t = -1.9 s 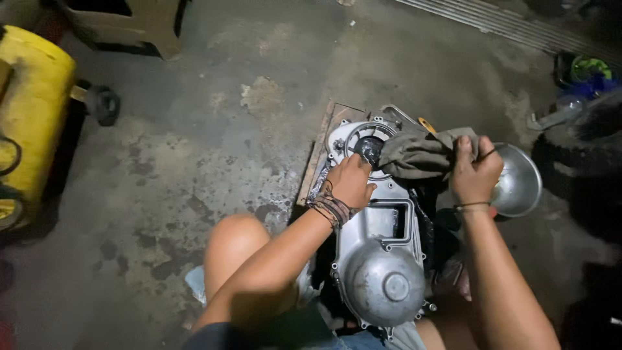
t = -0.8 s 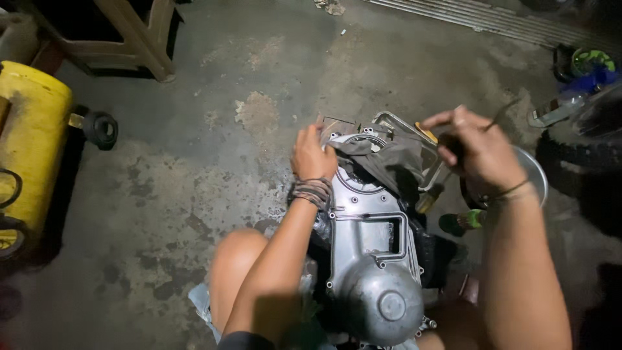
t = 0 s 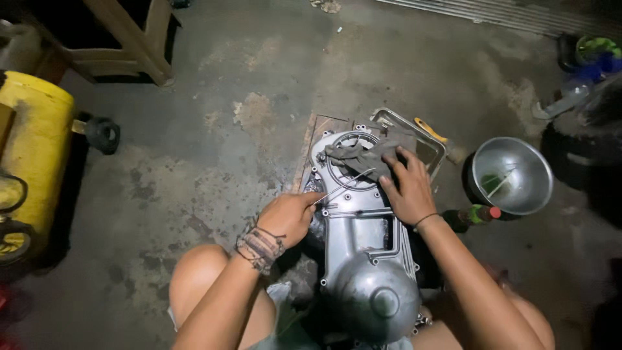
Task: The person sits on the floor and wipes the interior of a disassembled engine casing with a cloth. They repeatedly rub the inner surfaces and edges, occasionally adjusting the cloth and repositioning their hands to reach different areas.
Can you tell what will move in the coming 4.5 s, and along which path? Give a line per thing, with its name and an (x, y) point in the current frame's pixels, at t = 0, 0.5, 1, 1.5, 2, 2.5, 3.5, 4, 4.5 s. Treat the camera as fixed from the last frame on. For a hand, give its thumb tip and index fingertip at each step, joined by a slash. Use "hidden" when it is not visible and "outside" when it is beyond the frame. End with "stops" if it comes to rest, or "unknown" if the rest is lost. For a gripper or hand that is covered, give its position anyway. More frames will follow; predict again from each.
yellow-handled screwdriver: (323, 198) (324, 176) (330, 176) (325, 176) (337, 175) (337, 173) (332, 170) (337, 166) (337, 167)
left hand: (313, 206)/(323, 198) (321, 188)/(325, 169) (329, 192)/(331, 169) (323, 189)/(326, 167) (333, 191)/(337, 164) (331, 191)/(337, 164) (330, 183)/(337, 159) (336, 177)/(336, 160) (333, 178)/(335, 161)

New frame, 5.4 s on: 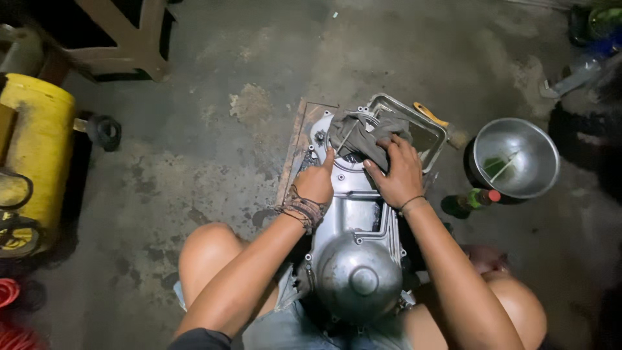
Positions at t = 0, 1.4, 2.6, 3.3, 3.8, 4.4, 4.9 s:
yellow-handled screwdriver: (329, 159) (328, 160) (338, 158) (335, 153) (324, 174) (413, 159) (384, 157)
left hand: (323, 177)/(330, 150) (322, 177)/(327, 150) (338, 171)/(331, 155) (331, 165)/(327, 147) (318, 177)/(331, 169) (360, 164)/(375, 140) (343, 150)/(346, 131)
right hand: (365, 163)/(378, 142) (367, 161)/(377, 143) (367, 161)/(380, 143) (366, 162)/(380, 144) (370, 170)/(387, 151) (422, 145)/(404, 140) (389, 173)/(372, 145)

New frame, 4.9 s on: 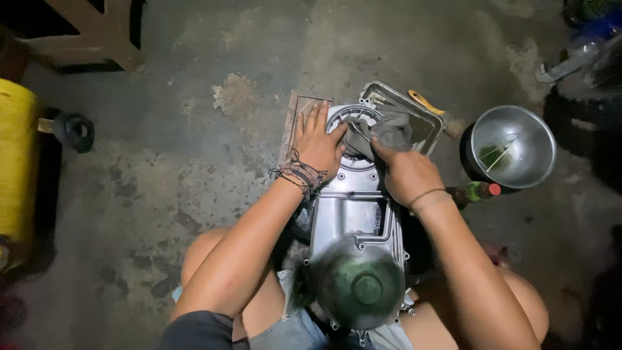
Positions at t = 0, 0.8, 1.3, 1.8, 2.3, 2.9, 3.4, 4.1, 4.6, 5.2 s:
grey cloth rag: (379, 134) (383, 129) (374, 132) (365, 136) (376, 134) stops
yellow-handled screwdriver: (387, 156) (378, 144) (402, 150) (398, 123) (379, 149) (367, 148) (366, 146) (364, 146) (364, 145) (374, 145)
left hand: (342, 148)/(344, 127) (349, 146)/(348, 118) (348, 147)/(348, 120) (347, 146)/(351, 121) (346, 151)/(347, 128) (335, 143)/(341, 118) (332, 136)/(340, 113) stops
right hand: (393, 173)/(373, 142) (383, 155)/(366, 137) (366, 129)/(369, 134) (367, 122)/(373, 123) (379, 162)/(372, 151) (368, 161)/(354, 145) (368, 161)/(352, 141) (366, 161)/(352, 141) (367, 161)/(353, 140) (374, 157)/(359, 138)

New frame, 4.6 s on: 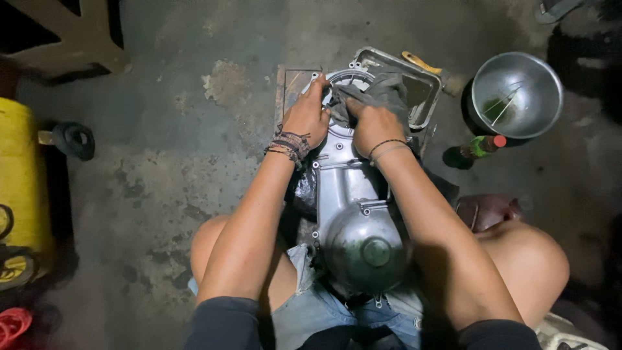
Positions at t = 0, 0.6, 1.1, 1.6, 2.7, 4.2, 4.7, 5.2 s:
grey cloth rag: (371, 97) (370, 96) (372, 95) (371, 97) (375, 102) (407, 101) (384, 115) (393, 101)
yellow-handled screwdriver: (358, 111) (368, 108) (378, 112) (369, 113) (397, 127) (421, 122) (407, 136) (431, 99)
silver engine casing cover: (354, 185) (353, 184) (354, 183) (354, 185) (357, 183) (363, 180) (362, 174) (368, 171)
left hand: (325, 110)/(328, 84) (325, 110)/(328, 85) (326, 111)/(328, 84) (329, 110)/(328, 83) (345, 121)/(348, 115) (325, 103)/(314, 69) (297, 107)/(283, 89) (293, 132)/(284, 103)
right hand: (363, 126)/(346, 107) (369, 121)/(352, 105) (371, 112)/(362, 109) (361, 116)/(349, 103) (395, 133)/(388, 129) (391, 126)/(410, 128) (384, 165)/(396, 136) (396, 109)/(404, 96)

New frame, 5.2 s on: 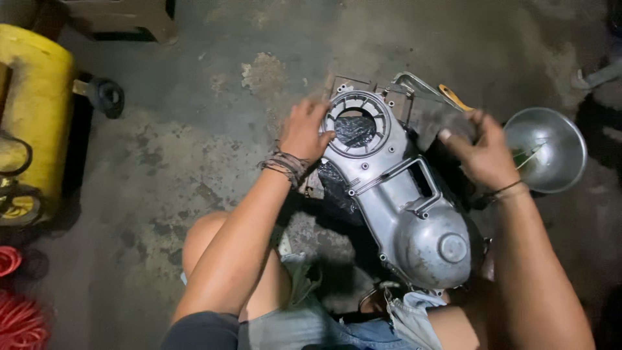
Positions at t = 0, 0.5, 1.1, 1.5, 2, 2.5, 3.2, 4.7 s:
grey cloth rag: (442, 124) (357, 126) (358, 123) (398, 119) (351, 126) (352, 128) (405, 121) (396, 130)
yellow-handled screwdriver: (481, 131) (385, 110) (406, 127) (384, 138) (402, 124) (409, 102) (362, 121) (359, 134)
right hand: (443, 133)/(454, 122) (350, 109)/(356, 102) (380, 121)/(369, 115) (359, 128)/(361, 135) (367, 124)/(361, 126) (368, 117)/(357, 115) (355, 119)/(349, 116) (353, 133)/(345, 124)

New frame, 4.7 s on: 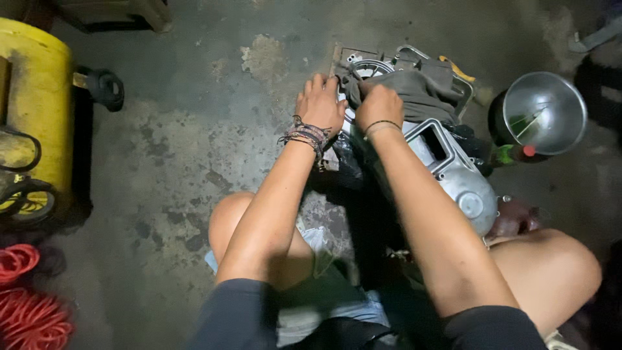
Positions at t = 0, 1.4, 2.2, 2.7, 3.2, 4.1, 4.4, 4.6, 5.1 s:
grey cloth rag: (408, 95) (423, 82) (420, 86) (418, 84) (423, 79) (416, 81) (427, 84) (421, 90) (418, 95)
yellow-handled screwdriver: (371, 102) (414, 105) (405, 109) (406, 105) (418, 100) (414, 107) (423, 104) (404, 118) (361, 124)
right hand: (365, 101)/(356, 94) (381, 94)/(364, 88) (377, 100)/(373, 104) (372, 96)/(376, 100) (386, 90)/(367, 79) (383, 93)/(370, 79) (385, 92)/(373, 82) (376, 90)/(374, 90) (376, 89)/(372, 88)

